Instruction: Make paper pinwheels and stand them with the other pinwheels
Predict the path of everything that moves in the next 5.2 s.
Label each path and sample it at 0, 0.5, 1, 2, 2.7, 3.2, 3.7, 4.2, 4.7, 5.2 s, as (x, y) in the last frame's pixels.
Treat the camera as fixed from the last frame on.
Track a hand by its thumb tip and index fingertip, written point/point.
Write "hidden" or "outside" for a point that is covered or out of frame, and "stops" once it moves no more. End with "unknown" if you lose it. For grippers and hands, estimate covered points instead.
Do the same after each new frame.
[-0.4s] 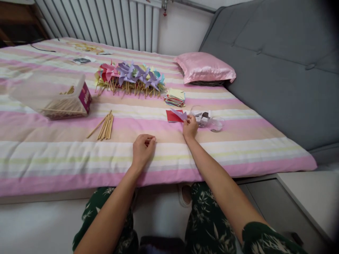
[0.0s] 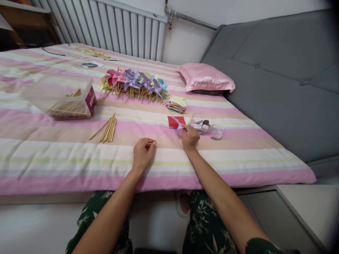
purple paper square: (181, 125) (166, 146) (165, 145) (168, 146) (168, 146) (163, 146) (168, 158) (167, 149) stops
left hand: (154, 143)/(155, 143) (152, 141)/(152, 135) (168, 154)/(168, 142) (170, 154)/(158, 139) (164, 147)/(159, 145) (158, 146)/(158, 143) (164, 151)/(161, 150) (164, 148)/(164, 146) (160, 142)/(161, 148) (162, 146)/(162, 147)
right hand: (185, 128)/(181, 126) (168, 156)/(170, 144) (165, 150)/(168, 138) (172, 145)/(177, 137) (178, 139)/(178, 134) (186, 140)/(178, 136) (181, 147)/(171, 145) (175, 150)/(171, 146) (173, 149)/(170, 149) (172, 151)/(168, 149)

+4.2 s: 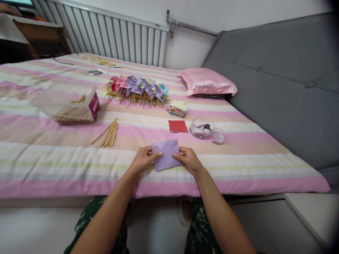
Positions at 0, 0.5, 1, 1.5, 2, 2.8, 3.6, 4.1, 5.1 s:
left hand: (163, 153)/(164, 151) (160, 147)/(161, 153) (162, 151)/(162, 152) (162, 151)/(162, 153) (162, 152)/(160, 152) (162, 152)/(160, 153) (162, 151)/(158, 154) (162, 151)/(157, 154) (162, 151)/(162, 152)

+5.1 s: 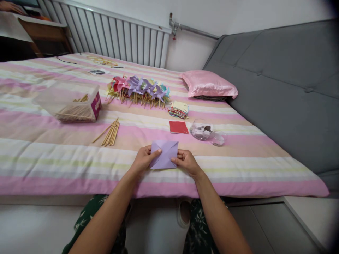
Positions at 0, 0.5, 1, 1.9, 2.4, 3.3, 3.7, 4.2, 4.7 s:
left hand: (163, 151)/(162, 152) (164, 153)/(163, 154) (162, 150)/(161, 152) (161, 150)/(160, 156) (162, 151)/(161, 157) (165, 153)/(162, 160) (166, 153)/(162, 161) (166, 155)/(163, 161) (167, 157)/(163, 160)
right hand: (171, 160)/(168, 154) (171, 162)/(167, 157) (179, 152)/(180, 144) (174, 160)/(169, 157) (174, 163)/(170, 161) (171, 161)/(170, 162) (170, 158)/(171, 161) stops

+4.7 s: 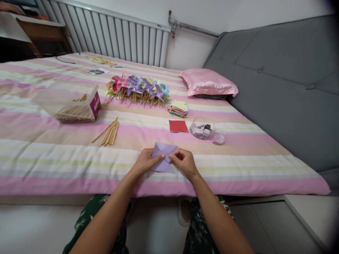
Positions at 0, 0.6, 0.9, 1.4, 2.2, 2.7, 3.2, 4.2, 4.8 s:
purple paper square: (164, 156) (165, 153) (166, 155) (166, 157) (159, 150) (158, 151) (159, 152) (160, 150) (161, 150)
left hand: (166, 156)/(163, 160) (166, 154)/(162, 159) (169, 157)/(163, 162) (167, 157)/(162, 162) (160, 147)/(158, 146) (158, 147)/(157, 145) (159, 148)/(158, 146) (160, 150)/(158, 151) (162, 151)/(159, 152)
right hand: (169, 156)/(172, 158) (169, 155)/(169, 153) (170, 154)/(171, 154) (170, 155)/(171, 154) (176, 153)/(179, 142) (167, 161)/(162, 156) (165, 161)/(162, 159) (165, 160)/(164, 160) (167, 156)/(167, 159)

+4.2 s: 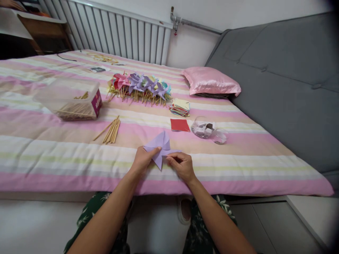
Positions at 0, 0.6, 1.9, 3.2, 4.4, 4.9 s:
purple paper square: (161, 149) (162, 148) (165, 150) (169, 149) (167, 156) (166, 156)
left hand: (162, 148)/(160, 149) (163, 149)/(161, 151) (167, 152)/(163, 156) (170, 154)/(167, 156) (167, 156)/(165, 158) (166, 154)/(164, 155)
right hand: (167, 158)/(165, 158) (169, 155)/(168, 158) (169, 152)/(172, 157) (173, 152)/(174, 155) (171, 155)/(170, 154) (179, 147)/(179, 146)

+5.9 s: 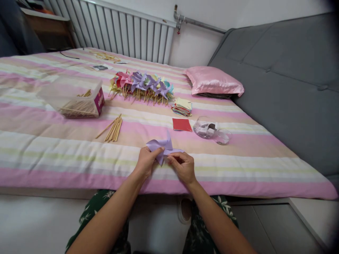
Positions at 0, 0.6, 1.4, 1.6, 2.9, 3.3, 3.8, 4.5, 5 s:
purple paper square: (163, 148) (165, 148) (166, 148) (166, 148) (169, 158) (169, 159) (163, 151) (162, 150) (161, 148)
left hand: (165, 149)/(163, 150) (167, 149)/(166, 149) (168, 151)/(167, 150) (168, 151)/(166, 151) (170, 153)/(168, 158) (169, 159)/(169, 161) (164, 149)/(163, 151) (162, 148)/(159, 151) (163, 148)/(160, 152)
right hand: (168, 158)/(167, 157) (172, 154)/(171, 156) (172, 153)/(172, 156) (171, 153)/(174, 155) (171, 158)/(172, 159) (169, 160)/(171, 160) (183, 150)/(184, 146) (164, 163)/(160, 157) (166, 157)/(165, 157)

